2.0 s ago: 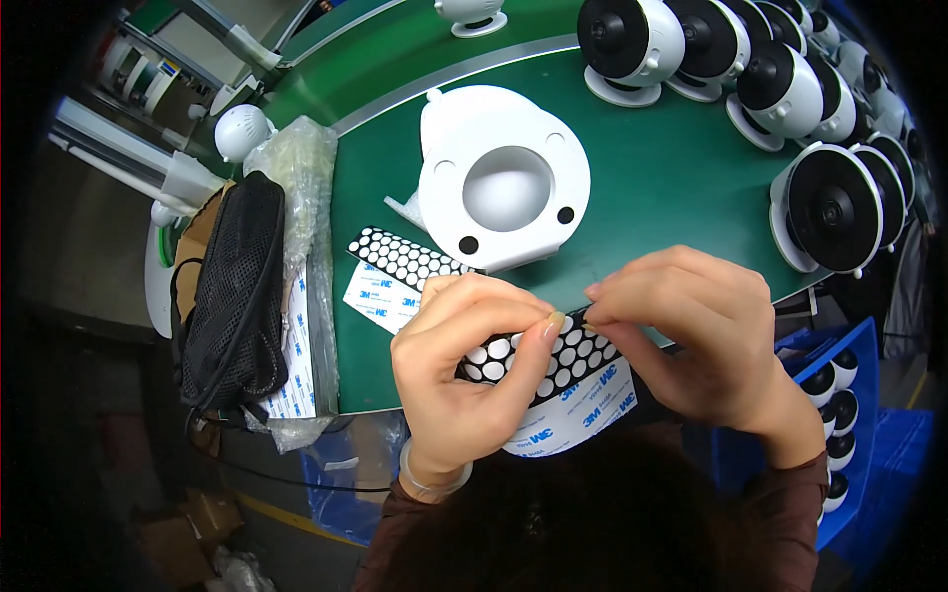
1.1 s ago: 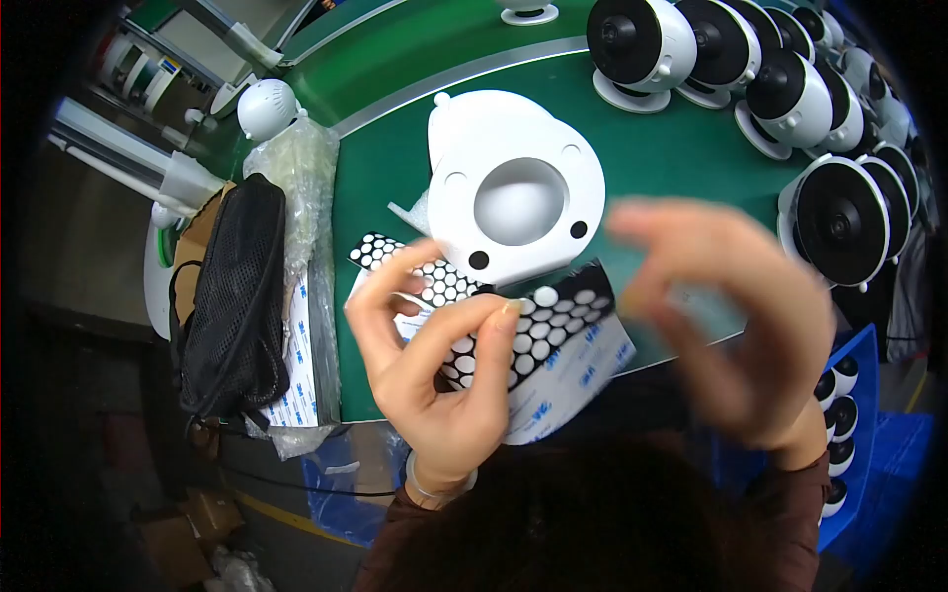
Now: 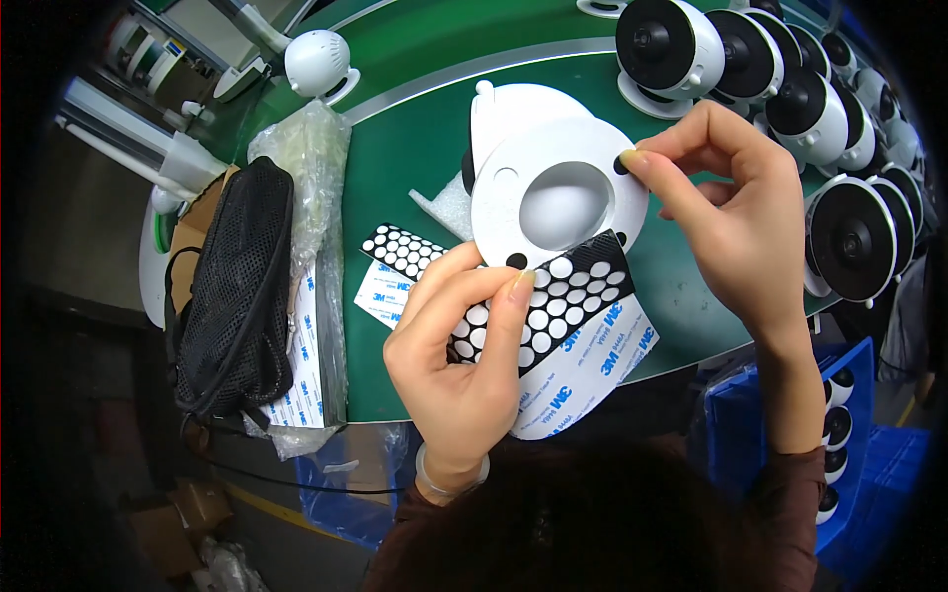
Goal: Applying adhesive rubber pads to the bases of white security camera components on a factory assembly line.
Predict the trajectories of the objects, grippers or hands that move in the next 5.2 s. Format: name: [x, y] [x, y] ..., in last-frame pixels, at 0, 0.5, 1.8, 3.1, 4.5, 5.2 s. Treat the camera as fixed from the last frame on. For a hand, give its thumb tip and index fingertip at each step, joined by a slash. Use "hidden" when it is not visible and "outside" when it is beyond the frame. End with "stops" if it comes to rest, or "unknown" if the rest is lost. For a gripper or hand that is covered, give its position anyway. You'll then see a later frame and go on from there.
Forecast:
white round security camera: [554, 178] [561, 181] [561, 181] [520, 157] [369, 31] outside
long 3M strip of adhesive rubber pads: [551, 318] [583, 378] [588, 378] [543, 317] [485, 383] [443, 359]
small black round rubber pad: hidden hidden [610, 316] [519, 187] hidden hidden
left hand: [520, 287]/[513, 274] [562, 346]/[568, 325] [577, 326]/[577, 315] [527, 271]/[518, 265] [458, 359]/[462, 354] [414, 334]/[421, 321]
right hand: [644, 156]/[644, 150] [652, 356]/[634, 320] [645, 322]/[644, 308] [555, 170]/[560, 156] [408, 51]/[406, 46] [483, 141]/[465, 130]

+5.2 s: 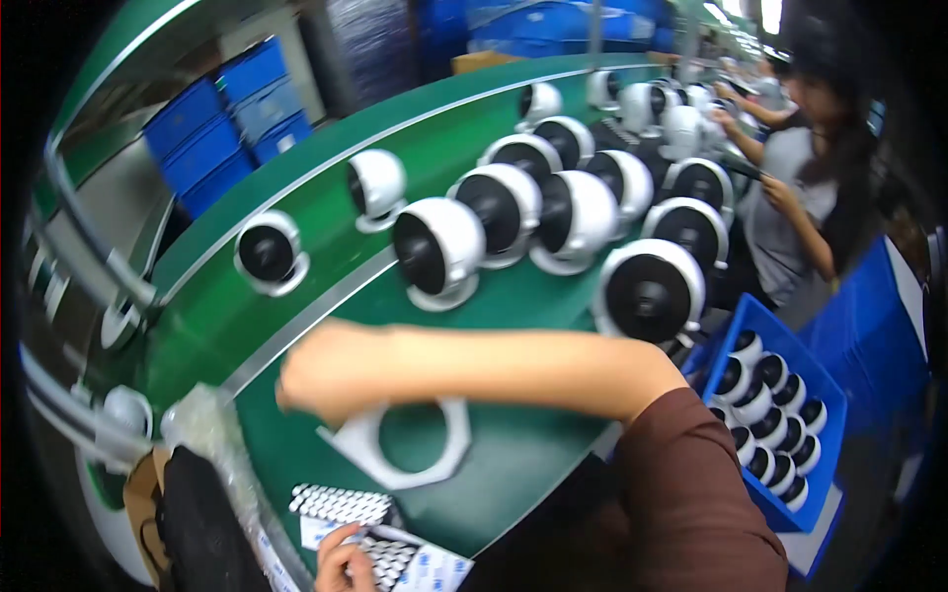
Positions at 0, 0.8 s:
long 3M strip of adhesive rubber pads: [388, 559] [392, 513]
left hand: [358, 552]/[358, 541] [349, 504]/[353, 504]
right hand: [332, 403]/[317, 397] [767, 585]/[765, 588]

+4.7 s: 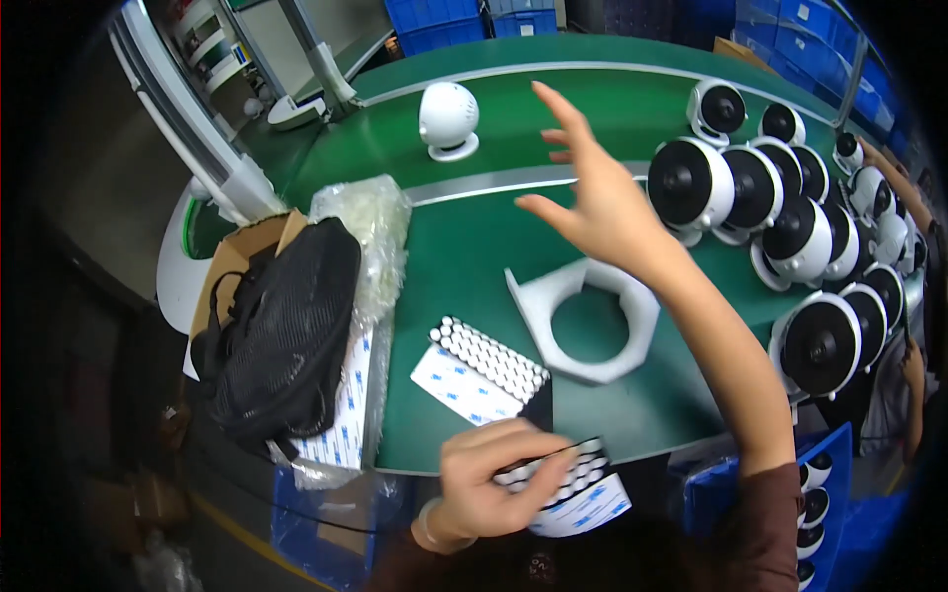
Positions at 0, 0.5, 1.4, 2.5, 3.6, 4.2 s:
white round security camera: [449, 118] [474, 115] [615, 324] [627, 329] [640, 333] [633, 340]
long 3M strip of adhesive rubber pads: [566, 478] [512, 433] [587, 435] [582, 448] [620, 469] [581, 433]
left hand: [559, 455]/[559, 448] [500, 448]/[502, 440] [585, 405]/[585, 395] [597, 429]/[603, 407] [621, 442]/[606, 422] [456, 394]/[482, 364]
right hand: [527, 206]/[545, 87] [468, 152]/[446, 87] [600, 284]/[596, 202] [616, 383]/[620, 382] [649, 446]/[675, 415] [677, 458]/[690, 437]

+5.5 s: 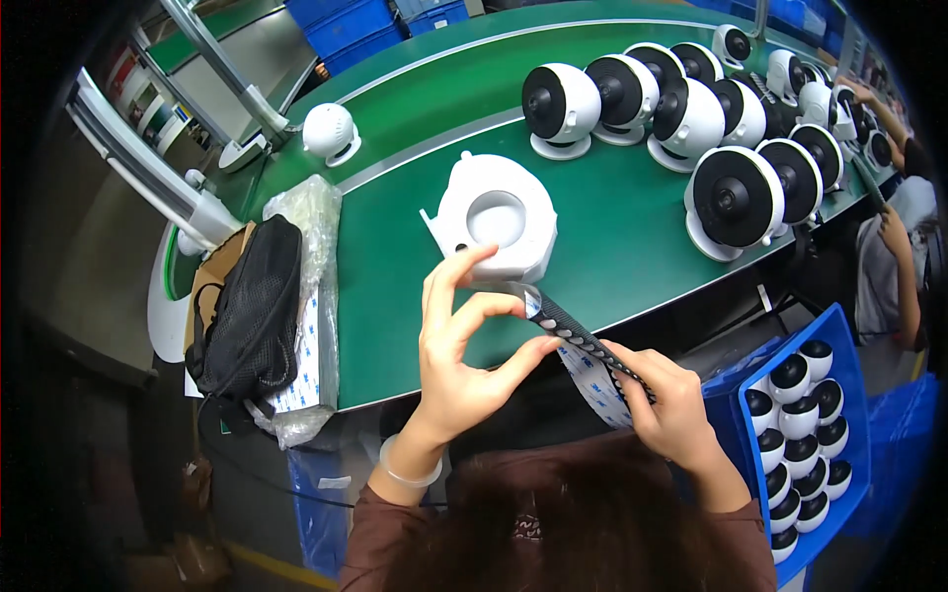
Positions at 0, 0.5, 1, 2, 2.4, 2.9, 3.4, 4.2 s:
long 3M strip of adhesive rubber pads: [587, 352] [587, 372] [546, 367] [548, 362] [541, 359] [528, 336] [526, 334] [499, 346]
left hand: [539, 340]/[517, 306] [538, 345]/[535, 333] [526, 338]/[502, 314] [506, 337]/[508, 321] [509, 340]/[506, 333] [471, 307]/[470, 301] [480, 308]/[476, 298] [466, 334]/[467, 320]
right hand: [626, 377]/[608, 341] [603, 400]/[594, 337] [568, 346]/[562, 339] [547, 323]/[550, 308] [548, 332]/[545, 322] [561, 257]/[565, 252] [556, 259]/[562, 257] [514, 335]/[508, 312]

